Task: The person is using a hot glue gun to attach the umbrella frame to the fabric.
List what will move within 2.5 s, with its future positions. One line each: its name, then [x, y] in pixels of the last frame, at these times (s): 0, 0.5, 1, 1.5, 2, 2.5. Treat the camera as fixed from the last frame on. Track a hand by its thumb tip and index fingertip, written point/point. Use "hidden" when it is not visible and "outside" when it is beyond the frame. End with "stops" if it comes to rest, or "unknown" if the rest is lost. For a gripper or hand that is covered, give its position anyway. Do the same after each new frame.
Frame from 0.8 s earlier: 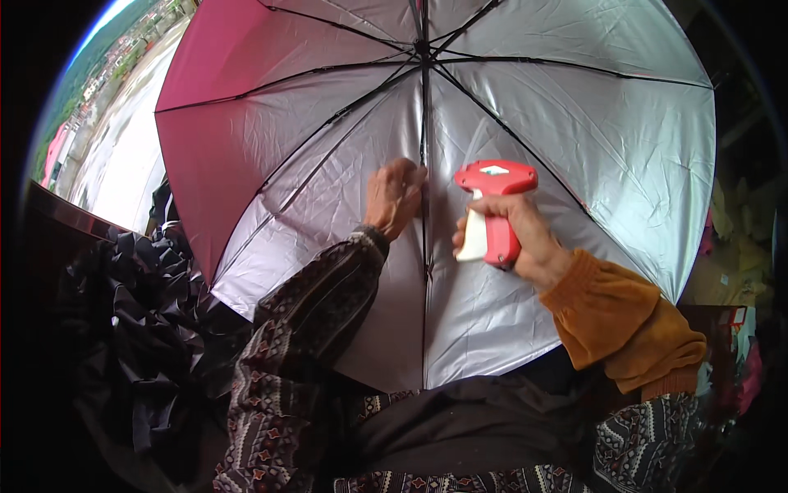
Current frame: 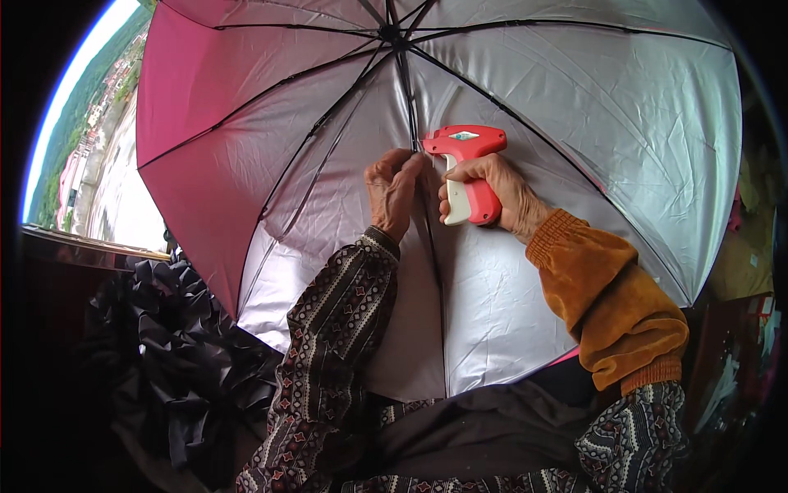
red and white tagging gun: [472, 166] [473, 164] [471, 164] [469, 167] [468, 160] [448, 208]
left hand: [418, 158]/[423, 165] [418, 157]/[426, 165] [417, 159]/[426, 168] [417, 160]/[424, 167] [421, 159]/[423, 165] [278, 189]/[264, 179]
right hand: [452, 173]/[445, 178] [456, 172]/[448, 175] [457, 175]/[449, 177] [455, 175]/[445, 176] [451, 171]/[453, 174] [432, 224]/[426, 219]

